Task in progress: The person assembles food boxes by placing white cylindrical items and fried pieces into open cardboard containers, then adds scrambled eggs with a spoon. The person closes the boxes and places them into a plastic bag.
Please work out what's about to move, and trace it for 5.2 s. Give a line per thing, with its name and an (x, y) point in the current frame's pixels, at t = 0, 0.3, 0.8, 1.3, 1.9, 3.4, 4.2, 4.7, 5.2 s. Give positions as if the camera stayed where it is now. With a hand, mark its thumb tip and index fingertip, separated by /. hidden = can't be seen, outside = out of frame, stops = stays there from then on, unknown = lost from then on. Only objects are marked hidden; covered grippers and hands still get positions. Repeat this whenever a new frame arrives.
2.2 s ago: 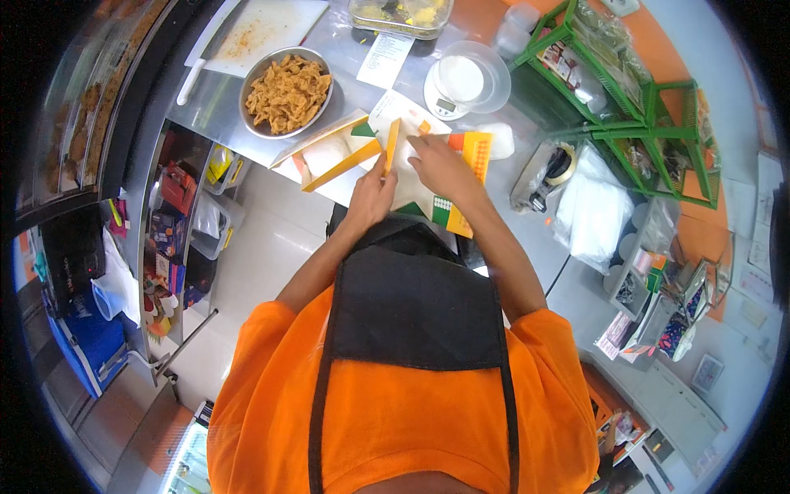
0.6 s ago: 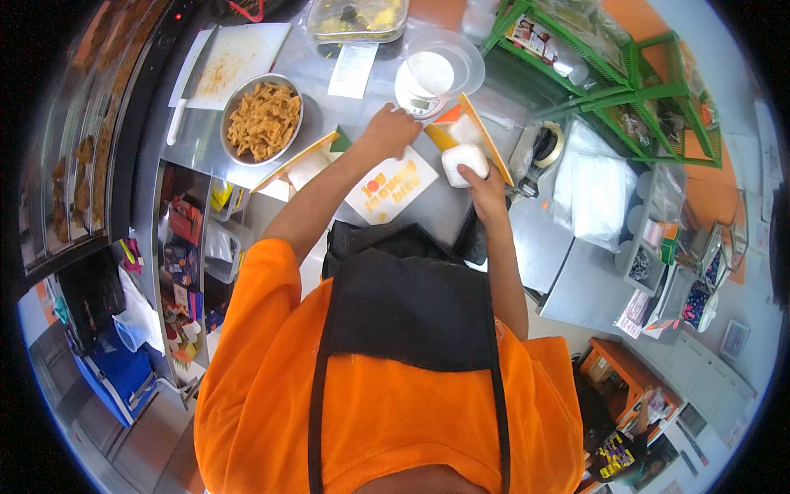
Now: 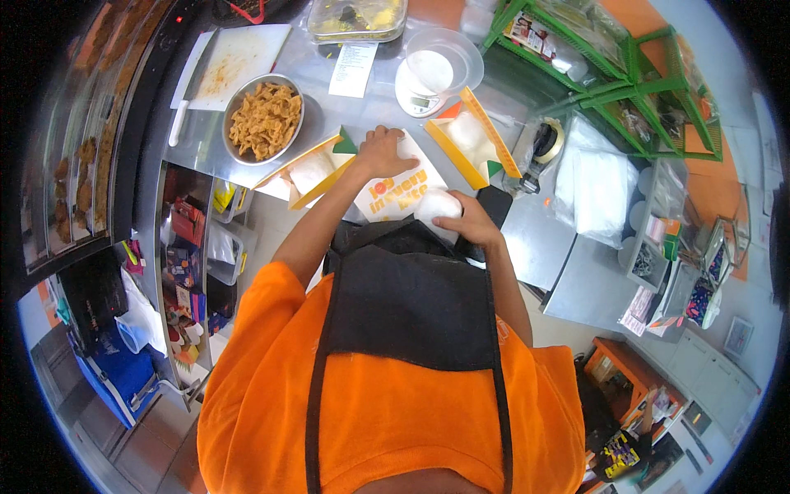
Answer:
orange and white cardboard food box: (397, 183) (404, 172) (395, 184) (427, 181) (409, 176) (411, 181) (427, 199) stops
white paper-wrapped rice portion: (437, 211) (455, 198) (428, 179) (440, 218) (415, 206) (376, 189) stops
white digital kitchen scale: (422, 86) (422, 86) (422, 86) (422, 86) (422, 86) (422, 86) (424, 82) (438, 57) (427, 56)
clear plastic bowl: (443, 64) (443, 64) (443, 64) (443, 64) (443, 64) (443, 64) (430, 68) (447, 50) (446, 38)
left hand: (414, 167)/(399, 128) (412, 202)/(420, 153) (381, 182)/(389, 133) (404, 184)/(418, 150) (385, 171)/(345, 153) (375, 191)/(376, 170) (426, 120)/(401, 88) (429, 93)/(409, 60) (350, 212)/(342, 185)
right hand: (435, 220)/(435, 196) (459, 207)/(452, 175) (429, 192)/(424, 155) (442, 230)/(435, 202) (419, 215)/(412, 184) (434, 168)/(426, 156) (455, 91)/(457, 73) (483, 82)/(494, 49) (451, 75)/(451, 31)

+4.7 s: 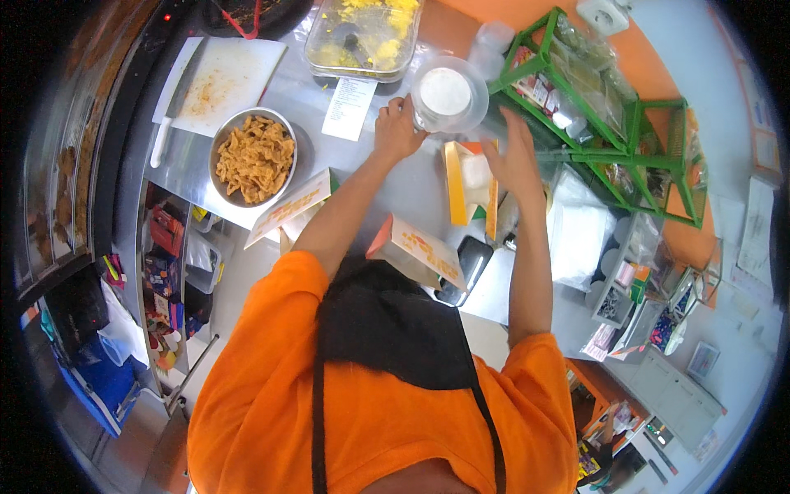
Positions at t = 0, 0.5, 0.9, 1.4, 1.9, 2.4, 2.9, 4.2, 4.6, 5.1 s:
left hand: (423, 134)/(407, 96) (339, 263)/(332, 235) (305, 291)/(295, 271) (299, 299)/(292, 285) (311, 317)/(313, 310) (309, 346)/(314, 341) (209, 271)/(215, 260) unknown
right hand: (483, 140)/(500, 106) (449, 121)/(455, 69) (457, 115)/(463, 48) (460, 118)/(463, 50) (496, 121)/(514, 79) (453, 123)/(470, 124) (225, 76)/(229, 64) unknown

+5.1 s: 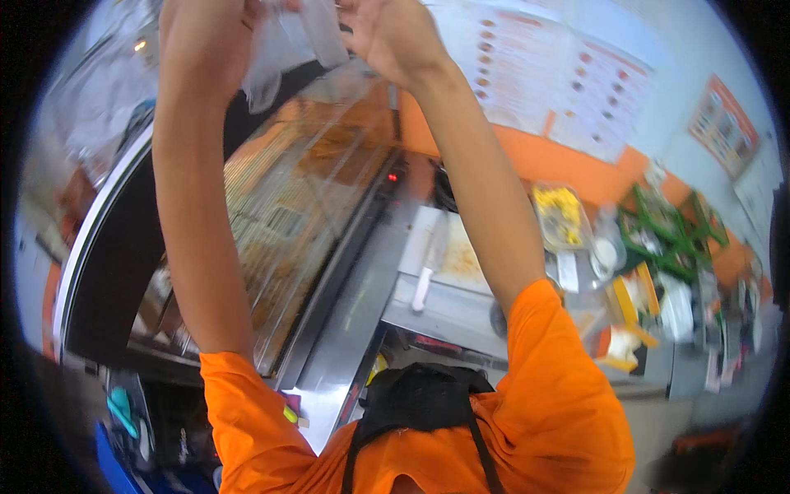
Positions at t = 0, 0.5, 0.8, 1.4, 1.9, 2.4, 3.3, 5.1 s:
steel bowl of fried pieces: (529, 302) (529, 302) (529, 302) (529, 302) (529, 302) (529, 302) (521, 309) (546, 289)
left hand: outside (627, 288)/(632, 278) (596, 443)/(598, 438) (570, 483)/(579, 475) (591, 429)/(593, 426) (625, 423)/(630, 419) (504, 332)/(488, 319) (492, 348)/(480, 342)
right hand: outside (638, 338)/(630, 339) (606, 461)/(605, 457) (577, 470)/(571, 479) (601, 439)/(604, 440) (633, 405)/(633, 390) (537, 324)/(530, 290) (590, 243)/(585, 236)

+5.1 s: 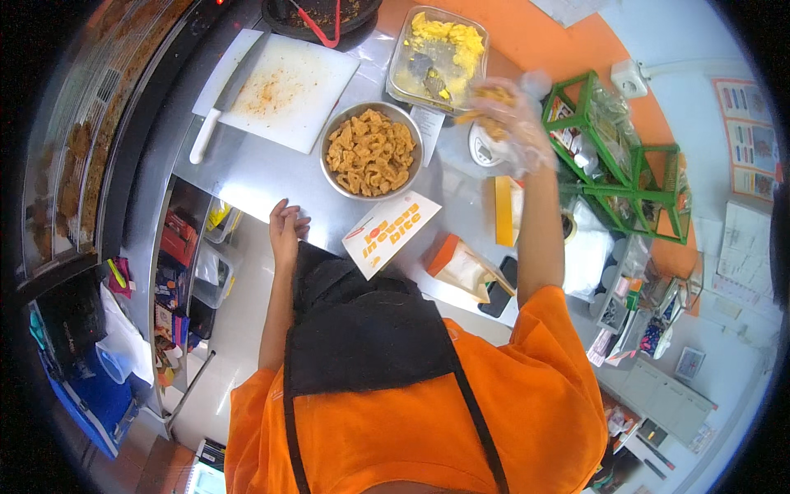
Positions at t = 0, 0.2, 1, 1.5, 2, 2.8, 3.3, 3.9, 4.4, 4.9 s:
handful of golden fried pieces: (489, 109) (520, 115) (506, 133) stops
left hand: (292, 212)/(285, 201) (293, 214)/(285, 200) (289, 212)/(282, 200) (290, 211)/(284, 198) (290, 211)/(285, 197) (290, 210)/(285, 197) (293, 213)/(287, 198) (294, 215)/(287, 199) (294, 215)/(288, 198) (368, 260)/(346, 229)
right hand: (456, 108)/(458, 95) (503, 109)/(507, 99) (516, 117)/(520, 114) (526, 118)/(527, 116) (535, 111)/(537, 112) (536, 112)/(538, 108) (539, 118)/(542, 115) (513, 134)/(516, 126) (462, 127)/(458, 117) (530, 128)/(534, 111)

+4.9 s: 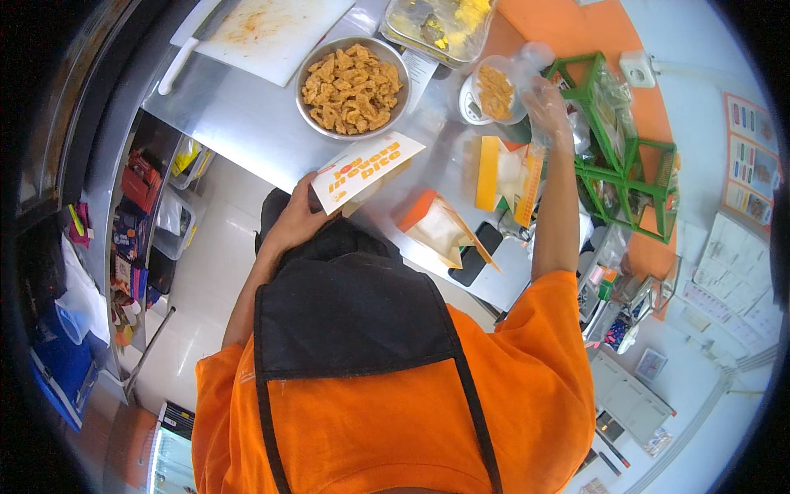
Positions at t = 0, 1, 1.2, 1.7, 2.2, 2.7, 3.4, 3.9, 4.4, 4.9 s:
orange and white cardboard food box: (367, 174) (410, 169) (420, 157) (429, 158) (412, 153) (416, 150) (416, 154) (415, 151) stops
handful of golden fried pieces: (494, 91) (489, 82) (489, 81) (489, 79) (487, 81) (490, 81) (502, 82) (537, 77) (487, 168) (426, 149)
left hand: (335, 208)/(314, 173) (368, 175)/(352, 152) (380, 161)/(360, 145) (417, 211)/(414, 185) (398, 182)/(408, 164) (404, 187)/(410, 164) (382, 180)/(392, 152) (384, 170)/(393, 137) (400, 172)/(399, 131) (400, 173)/(398, 129)
right hand: (527, 93)/(533, 78) (483, 101)/(485, 65) (484, 94)/(485, 65) (482, 92)/(486, 65) (481, 101)/(483, 65) (483, 95)/(480, 69) (493, 91)/(493, 69) (520, 83)/(527, 66) (468, 169)/(461, 145) (425, 152)/(433, 146)

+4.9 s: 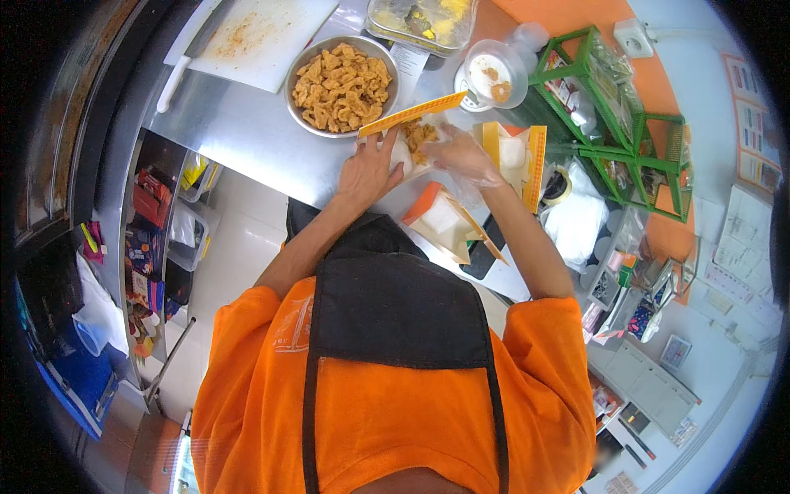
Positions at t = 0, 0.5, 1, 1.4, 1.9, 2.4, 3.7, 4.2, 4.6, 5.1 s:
handful of golden fried pieces: hidden hidden hidden hidden hidden hidden (340, 70) (487, 49) (492, 75) (496, 71)
left hand: (400, 167)/(393, 123) (399, 168)/(393, 130) (400, 168)/(392, 134) (399, 170)/(392, 134) (391, 176)/(391, 153) (303, 159)/(310, 154) (238, 250)/(241, 245) (243, 245)/(245, 241) (241, 246)/(243, 241) (242, 233)/(245, 230)
right hand: (423, 144)/(433, 137) (457, 129)/(463, 120) (493, 86)/(494, 74) (499, 85)/(497, 79) (435, 144)/(431, 136) (347, 105)/(322, 83) (348, 87)/(336, 62) (476, 62)/(477, 40) (491, 76)/(498, 61) (508, 40)/(512, 23)

